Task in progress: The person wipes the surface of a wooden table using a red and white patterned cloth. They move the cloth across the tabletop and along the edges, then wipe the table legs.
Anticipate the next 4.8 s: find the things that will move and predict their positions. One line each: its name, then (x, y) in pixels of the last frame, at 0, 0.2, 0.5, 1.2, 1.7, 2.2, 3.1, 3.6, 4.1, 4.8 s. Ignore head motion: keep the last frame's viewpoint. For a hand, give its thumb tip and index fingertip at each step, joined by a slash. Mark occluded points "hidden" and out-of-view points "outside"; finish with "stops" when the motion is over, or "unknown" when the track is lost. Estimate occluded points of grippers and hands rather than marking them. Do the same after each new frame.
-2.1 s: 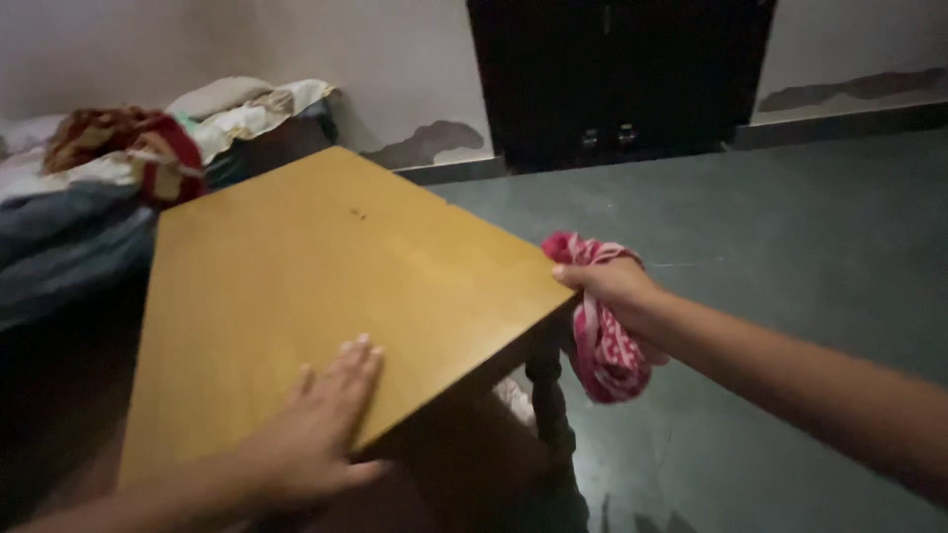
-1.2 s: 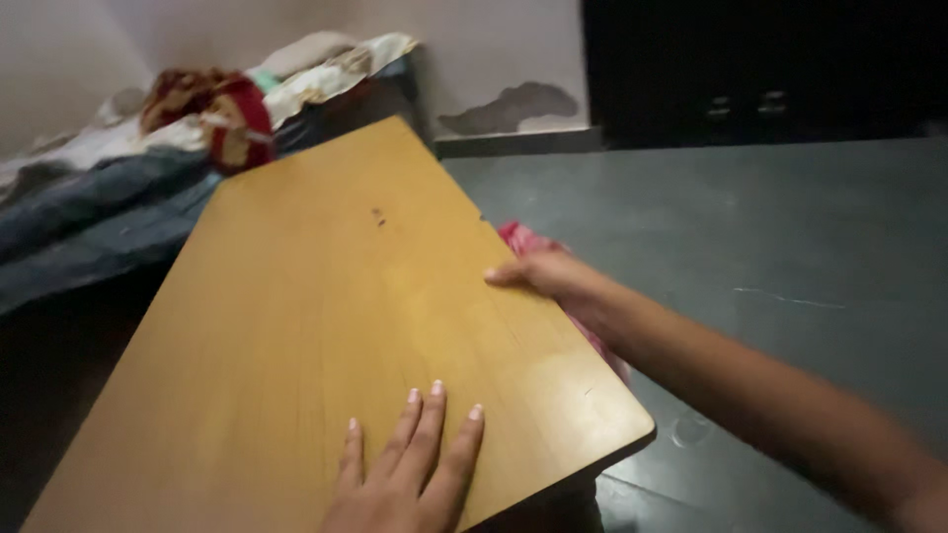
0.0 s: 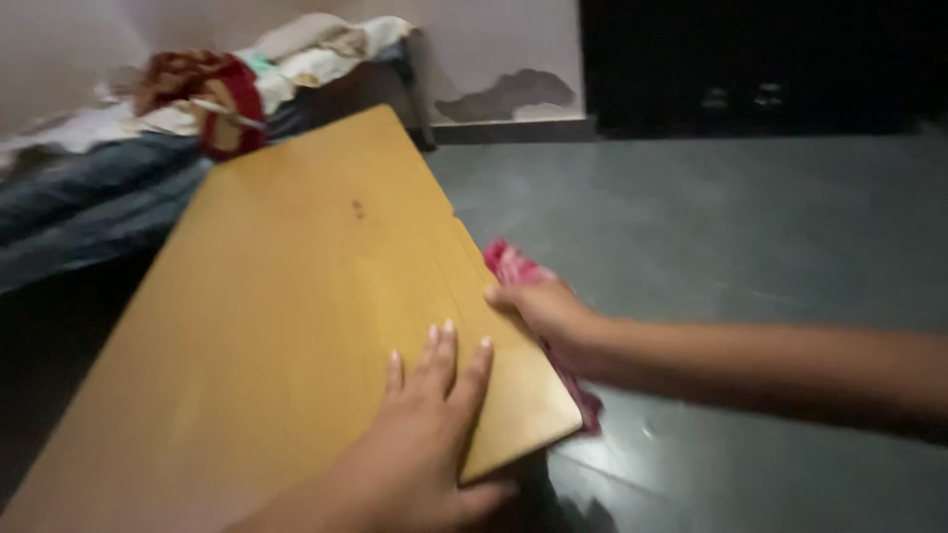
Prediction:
red and white patterned cloth: (521, 272) (525, 347) (481, 310) (454, 289) (473, 280) (455, 220) (475, 222) (456, 295) (448, 308) (398, 308)
left hand: (508, 492)/(481, 339) (479, 426)/(438, 343) (467, 414)/(424, 337) (430, 424)/(390, 355) (421, 423)/(397, 365) (492, 387)/(434, 323) (481, 333)/(412, 249) (408, 292)/(402, 264) (339, 259)/(324, 258) (357, 260)/(360, 266)
right hand: (487, 290)/(482, 294) (506, 319)/(482, 327) (470, 252)/(447, 264) (445, 271)/(425, 282) (439, 281)/(419, 276) (407, 218)/(403, 238) (437, 211)/(433, 227) (431, 262)/(423, 234) (464, 318)/(439, 324) (426, 260)/(430, 266)

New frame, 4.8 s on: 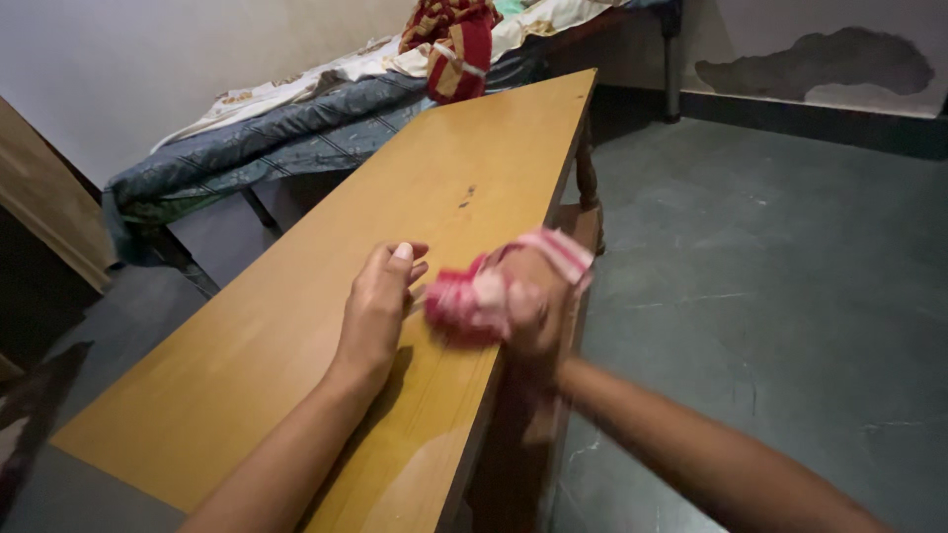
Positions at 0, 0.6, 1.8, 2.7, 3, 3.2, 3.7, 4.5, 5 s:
red and white patterned cloth: (489, 293) (528, 208) (521, 347) (459, 529) outside outside outside outside outside
left hand: (401, 250)/(423, 251) (441, 267)/(455, 247) (487, 359)/(481, 276) (451, 453)/(467, 382) (410, 507)/(414, 420) (408, 511)/(410, 425) (425, 507)/(418, 434) (404, 512)/(406, 442) (404, 485)/(402, 418)
right hand: (530, 252)/(537, 258) (552, 207)/(544, 184) (506, 382)/(499, 355) outside/(438, 526) outside outside/(447, 492) outside/(440, 485) outside/(407, 514) outside/(413, 499)

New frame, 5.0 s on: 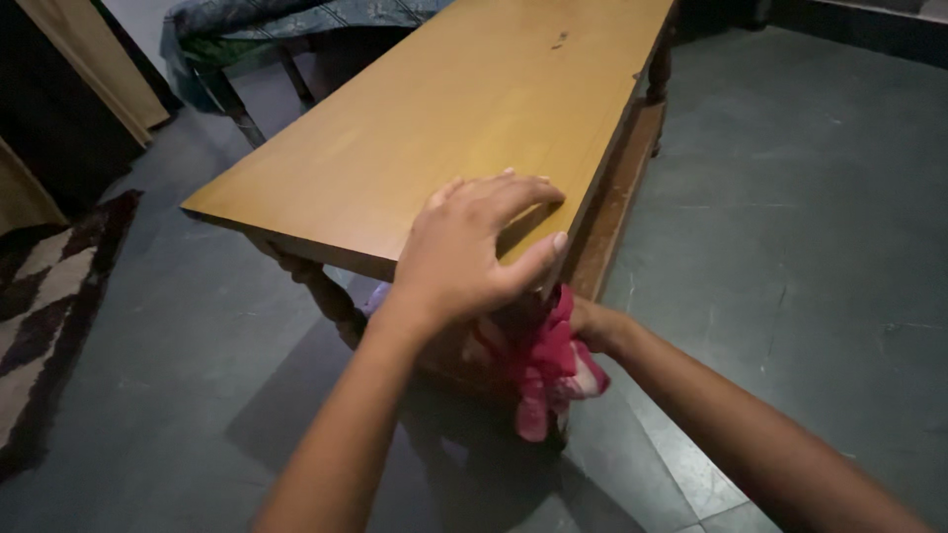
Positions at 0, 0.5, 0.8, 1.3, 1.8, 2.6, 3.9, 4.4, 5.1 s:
red and white patterned cloth: (548, 364) (516, 378) (517, 381) (530, 385) (530, 387) (518, 380) (541, 369) (550, 395) (534, 390)
left hand: (557, 242)/(549, 201) (551, 248)/(544, 209) (555, 252)/(549, 207) (553, 251)/(547, 207) (562, 254)/(554, 206) (547, 251)/(543, 207) (542, 254)/(537, 210) (535, 251)/(536, 209) (536, 247)/(534, 207)
right hand: (538, 349)/(501, 312) (502, 354)/(512, 323) (505, 358)/(505, 300) (519, 365)/(496, 323) (517, 362)/(503, 319) (509, 355)/(518, 311) (484, 366)/(503, 343) (498, 375)/(489, 358) (561, 372)/(543, 367)

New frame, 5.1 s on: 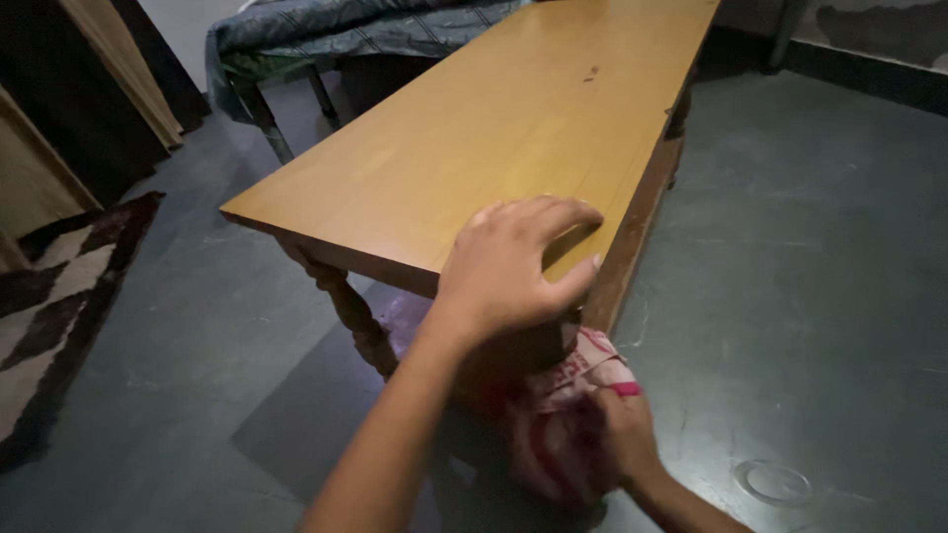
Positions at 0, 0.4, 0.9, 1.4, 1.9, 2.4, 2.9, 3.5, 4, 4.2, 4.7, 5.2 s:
red and white patterned cloth: (566, 412) (572, 410) (595, 435) (563, 436) (588, 438) (575, 425) (600, 388) (581, 393) (611, 393) (599, 376) (588, 407) (592, 387)
left hand: (594, 264)/(592, 224) (598, 263)/(595, 221) (601, 272)/(597, 231) (607, 272)/(603, 227) (600, 272)/(597, 228) (614, 245)/(593, 190) (624, 453)/(544, 431) (525, 401)/(543, 376) (522, 392)/(504, 374) (537, 392)/(517, 373) (544, 392)/(546, 357) (512, 370)/(540, 330)
right hand: (594, 395)/(576, 389) (567, 389)/(566, 384) (555, 391)/(541, 340) (531, 366)/(545, 321) (540, 380)/(527, 338) (573, 346)/(569, 345) (628, 312)/(604, 307) (579, 421)/(606, 348) (652, 358)/(644, 327) (617, 335)/(615, 310) (579, 417)/(568, 374) (586, 386)/(584, 346)

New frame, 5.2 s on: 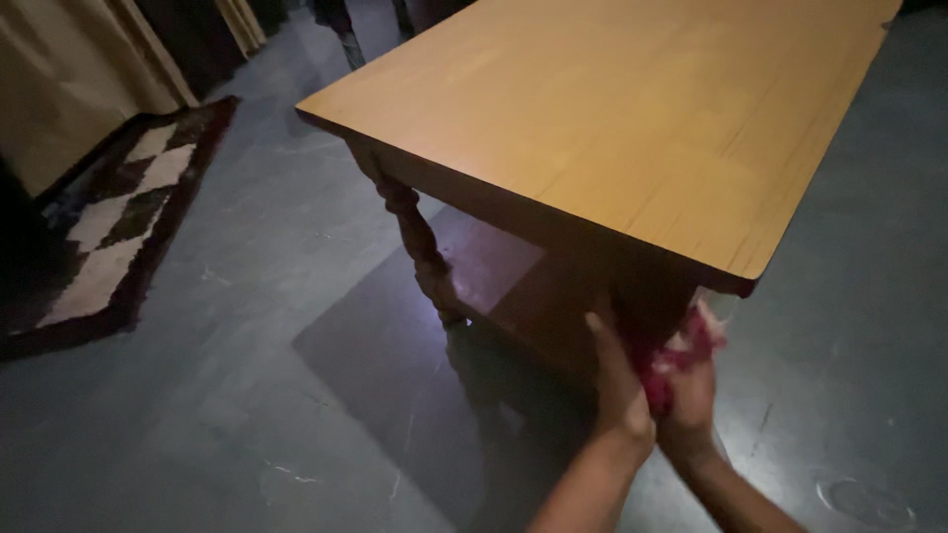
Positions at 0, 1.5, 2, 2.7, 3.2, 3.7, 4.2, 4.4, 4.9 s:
red and white patterned cloth: (670, 355) (627, 330) (671, 410) (645, 420) (663, 379) (664, 379) (794, 211) (776, 190) (863, 78)
left hand: (585, 320)/(619, 286) (721, 376)/(639, 304) (696, 355)/(662, 336) (674, 341)/(653, 324) (673, 396)/(629, 362) (615, 367)/(518, 327) (758, 232)/(718, 179) (756, 243)/(713, 205) (782, 234)/(726, 211)
right hand: (664, 353)/(672, 311) (672, 323)/(625, 299) (669, 353)/(668, 347) (626, 357)/(630, 351) (614, 405)/(627, 383) (677, 338)/(682, 312) (825, 187)/(816, 151) (829, 126)/(807, 106) (911, 8)/(861, 42)

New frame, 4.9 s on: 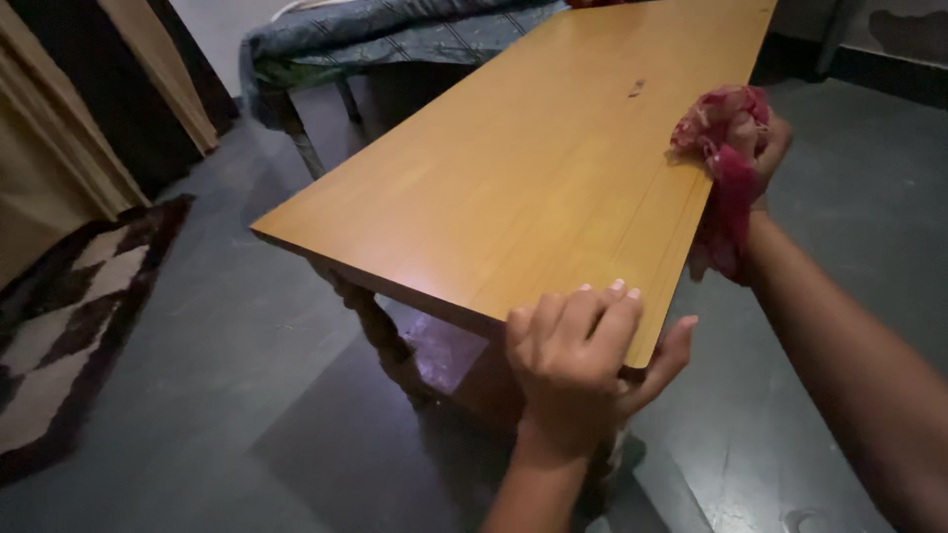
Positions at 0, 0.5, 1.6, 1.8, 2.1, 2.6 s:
red and white patterned cloth: (721, 155) (638, 339) (707, 250) (667, 265) (648, 321) (720, 230)
left hand: (678, 318)/(629, 303) (619, 341)/(583, 311) (607, 401)/(610, 264) (652, 325)/(644, 213) (657, 305)/(682, 203) (638, 319)/(687, 218)
right hand: (740, 104)/(713, 127) (626, 300)/(618, 279) (742, 150)/(727, 159) (686, 208)/(684, 184) (644, 286)/(665, 236) (755, 127)/(742, 127)

